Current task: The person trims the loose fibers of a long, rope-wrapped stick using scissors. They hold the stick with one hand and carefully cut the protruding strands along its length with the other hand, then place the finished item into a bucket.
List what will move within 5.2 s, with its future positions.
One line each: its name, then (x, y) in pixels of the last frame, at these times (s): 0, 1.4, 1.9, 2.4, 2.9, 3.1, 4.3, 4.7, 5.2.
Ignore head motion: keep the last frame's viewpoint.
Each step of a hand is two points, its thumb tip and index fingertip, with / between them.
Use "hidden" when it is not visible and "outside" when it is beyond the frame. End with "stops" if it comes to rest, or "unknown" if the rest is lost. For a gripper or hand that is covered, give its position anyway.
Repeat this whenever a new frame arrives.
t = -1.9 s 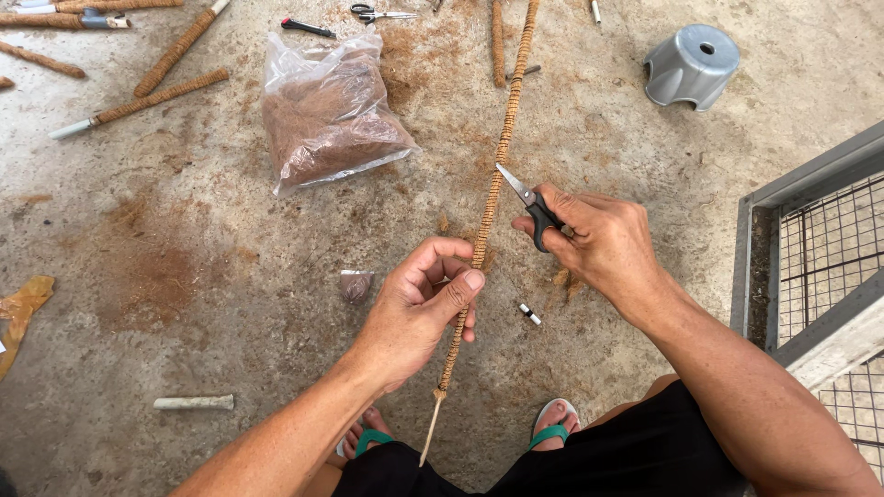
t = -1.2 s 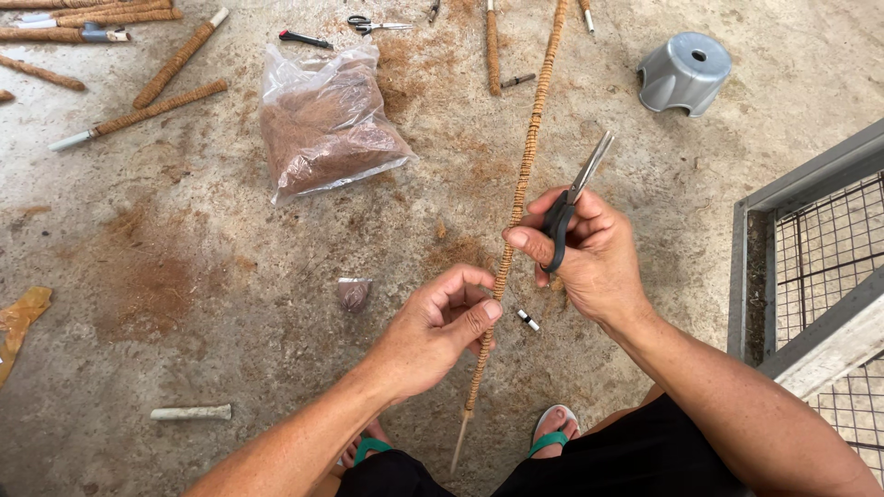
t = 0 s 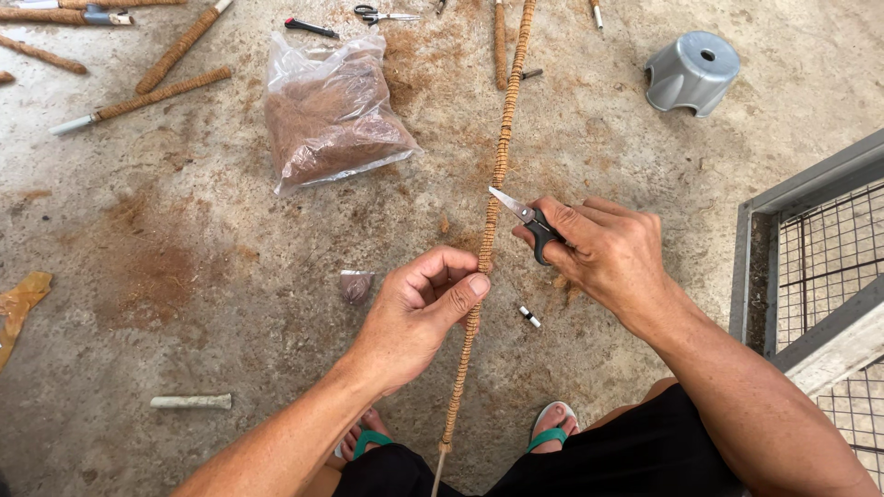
long thin rope-wrapped stick: (490, 225) (484, 223) (483, 223) (481, 198) (538, 151) (570, 140) (542, 193) (538, 196) (546, 202)
small black-handled scissors: (532, 221) (523, 230) (530, 227) (538, 215) (565, 199) (615, 170) (582, 193) (580, 197) (582, 204)
left hand: (483, 282)/(486, 282) (475, 277)/(481, 271) (476, 275)/(478, 273) (469, 252)/(480, 249) (515, 214)/(529, 214) (543, 203)/(560, 204) (519, 246)/(537, 233) (520, 249)/(529, 235) (529, 250)/(541, 239)
right hand: (524, 240)/(534, 203) (518, 256)/(529, 212) (524, 250)/(526, 216) (519, 250)/(533, 195) (563, 225)/(571, 182) (596, 200)/(621, 154) (594, 220)/(593, 175) (588, 221)/(588, 178) (586, 228)/(590, 185)

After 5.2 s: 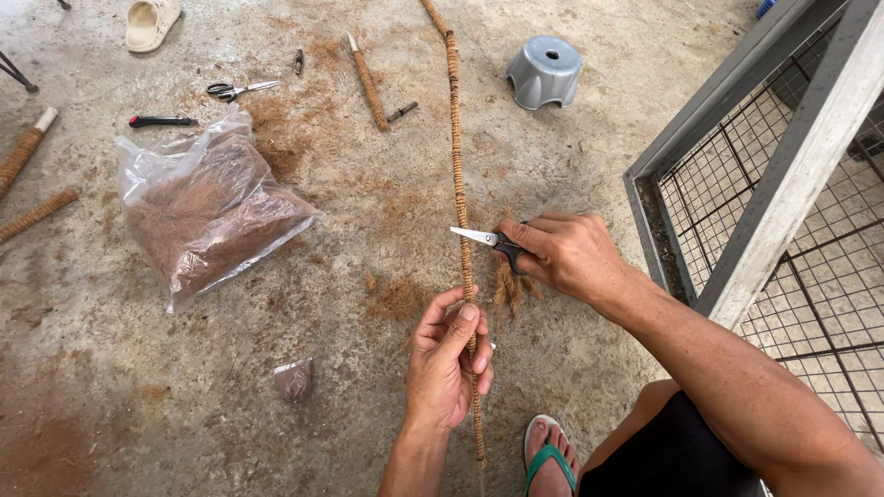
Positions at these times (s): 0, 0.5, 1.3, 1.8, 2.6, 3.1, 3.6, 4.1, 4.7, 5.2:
long thin rope-wrapped stick: (466, 255) (476, 250) (450, 245) (448, 268) (462, 263) (462, 267) (465, 268) (444, 285) (450, 283) (456, 276)
small black-handled scissors: (499, 243) (516, 230) (504, 250) (479, 266) (497, 239) (496, 228) (499, 229) (490, 269) (488, 261) (494, 241)
left hand: (466, 311)/(474, 293) (474, 311)/(488, 294) (458, 300)/(456, 281) (458, 301)/(449, 286) (470, 304)/(462, 285) (473, 306)/(464, 288) (473, 306)/(465, 288) (433, 301)/(439, 281) (443, 303)/(443, 283) (459, 304)/(452, 286)
right hand: (511, 265)/(499, 223) (495, 258)/(497, 232) (493, 278)/(492, 228) (491, 289)/(482, 245) (496, 266)/(496, 210) (519, 249)/(503, 211) (517, 247)/(503, 212) (492, 303)/(483, 244) (502, 285)/(485, 243) (498, 266)/(493, 226)

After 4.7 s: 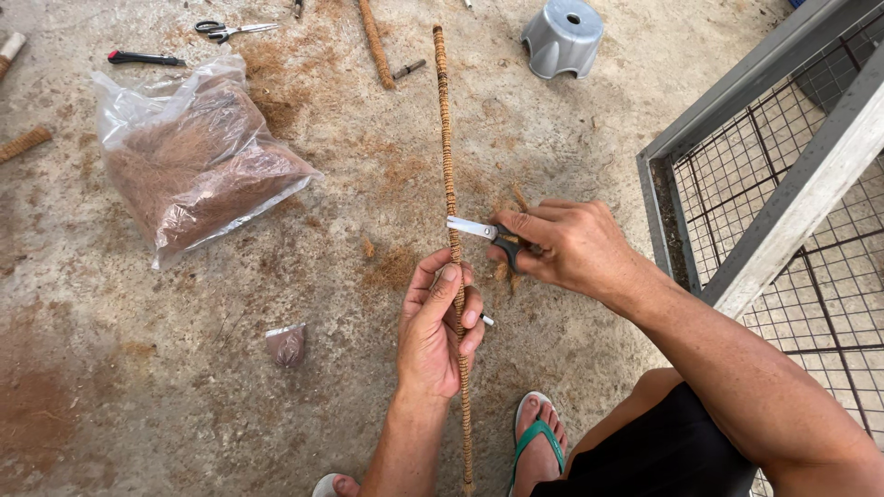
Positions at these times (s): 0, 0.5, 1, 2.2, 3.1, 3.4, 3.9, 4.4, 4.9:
long thin rope-wrapped stick: (456, 255) (463, 249) (466, 246) (462, 245) (453, 230) (458, 246) (477, 254) (480, 252) (484, 252)
small black-handled scissors: (496, 235) (506, 214) (505, 217) (502, 232) (491, 241) (491, 238) (513, 206) (518, 208) (538, 183)
left hand: (447, 276)/(448, 254) (464, 278)/(457, 258) (467, 280)/(459, 259) (468, 283)/(454, 252) (456, 278)/(450, 250) (462, 283)/(449, 246) (482, 290)/(467, 251) (486, 295)/(472, 253) (479, 297)/(476, 256)
right hand: (508, 261)/(495, 215) (507, 241)/(507, 198) (519, 236)/(510, 198) (510, 254)/(504, 207) (516, 259)/(497, 217) (515, 250)/(500, 213) (512, 233)/(518, 188) (519, 224)/(519, 189) (518, 216)/(540, 164)

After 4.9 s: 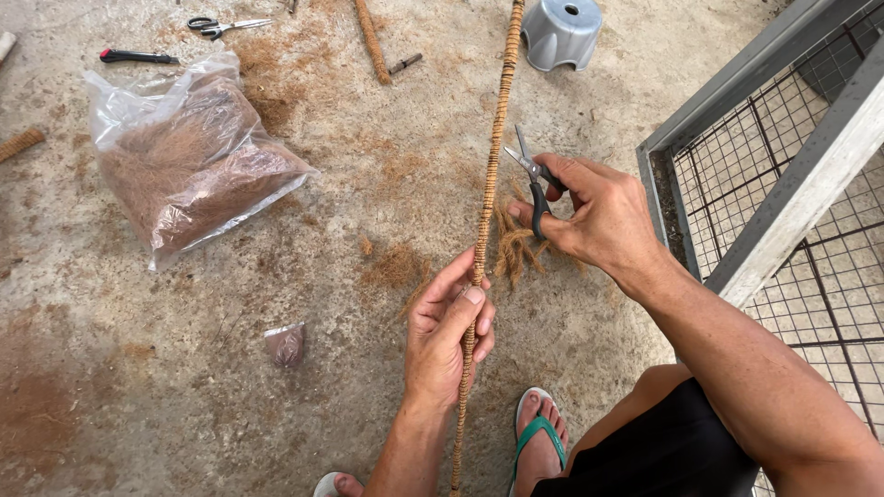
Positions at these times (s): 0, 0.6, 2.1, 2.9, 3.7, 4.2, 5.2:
long thin rope-wrapped stick: (481, 248) (496, 255) (498, 261) (497, 259) (495, 262) (498, 264) (478, 261)
small black-handled scissors: (535, 178) (547, 167) (553, 170) (550, 171) (549, 176) (554, 171) (522, 211)
left hand: (476, 294)/(472, 252) (495, 304)/(487, 257) (501, 307)/(488, 258) (501, 305)/(490, 257) (502, 304)/(491, 256) (505, 302)/(494, 258) (488, 294)/(475, 251)
right hand: (514, 211)/(536, 158) (539, 183)/(551, 154) (539, 201)/(557, 155) (542, 201)/(558, 164) (544, 206)/(557, 168) (545, 191)/(561, 163) (547, 235)/(528, 192)

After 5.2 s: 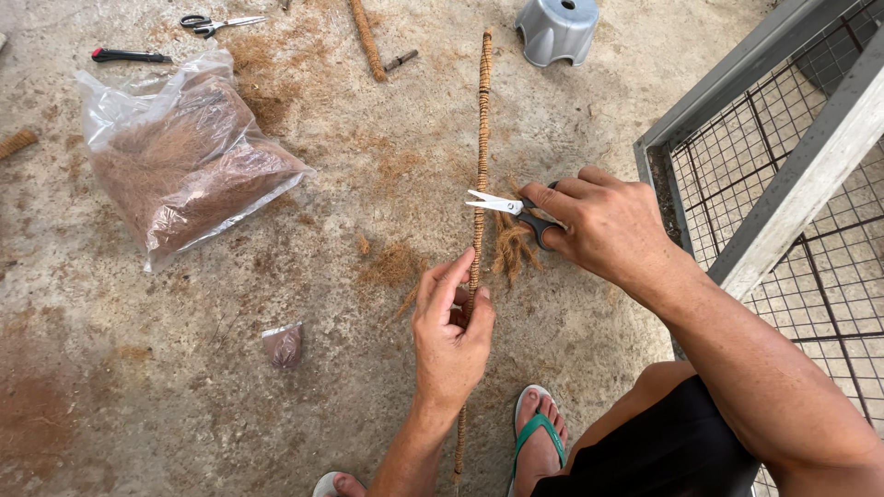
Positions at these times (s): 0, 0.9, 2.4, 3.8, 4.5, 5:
long thin rope-wrapped stick: (477, 260) (464, 258) (461, 250) (452, 251) (460, 259) (463, 263)
small black-handled scissors: (521, 208) (511, 221) (502, 233) (504, 243) (509, 241) (515, 243)
left hand: (486, 292)/(474, 249) (470, 290)/(459, 247) (446, 290)/(461, 248) (438, 292)/(446, 249) (448, 292)/(456, 252) (446, 295)/(457, 256)
right hand: (545, 233)/(526, 190) (519, 245)/(518, 203) (501, 268)/(500, 210) (508, 274)/(500, 226) (515, 267)/(506, 224) (529, 263)/(516, 222)

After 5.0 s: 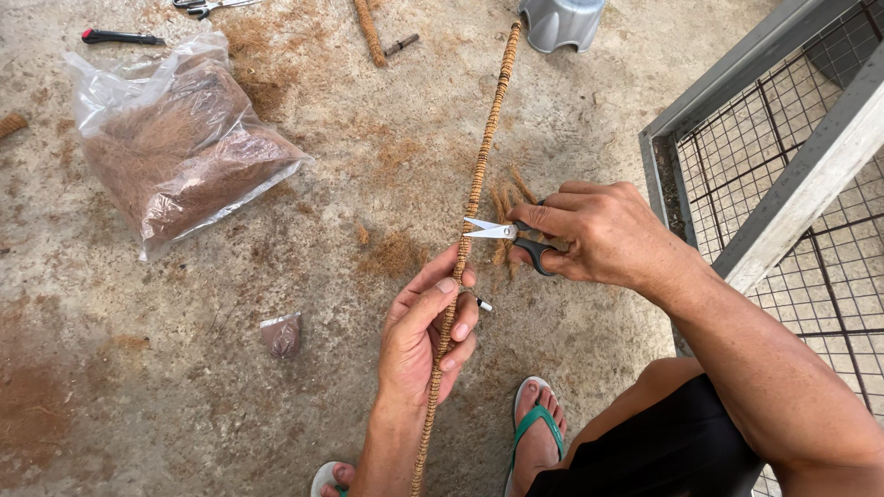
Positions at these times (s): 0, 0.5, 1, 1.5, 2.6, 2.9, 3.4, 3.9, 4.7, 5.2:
long thin rope-wrapped stick: (463, 255) (456, 255) (453, 249) (472, 249) (502, 246) (513, 236) (493, 214) (498, 235) (484, 242) (477, 255)
small black-handled scissors: (515, 235) (505, 236) (503, 233) (530, 185) (569, 159) (578, 140) (556, 152) (566, 149) (557, 155) (544, 156)
left hand: (445, 287)/(457, 248) (439, 286)/(454, 246) (436, 283)/(451, 244) (464, 291)/(461, 244) (493, 294)/(491, 252) (497, 286)/(497, 252) (503, 202)/(508, 194) (525, 173)/(539, 170) (521, 165)/(532, 168) (511, 186)/(522, 185)
right hand: (529, 255)/(517, 214) (524, 257)/(508, 219) (523, 257)/(506, 216) (524, 217)/(532, 173) (538, 184)/(545, 166) (544, 168)/(544, 151) (521, 178)/(526, 149) (557, 181)/(577, 124) (551, 179)/(560, 145) (546, 187)/(553, 149)

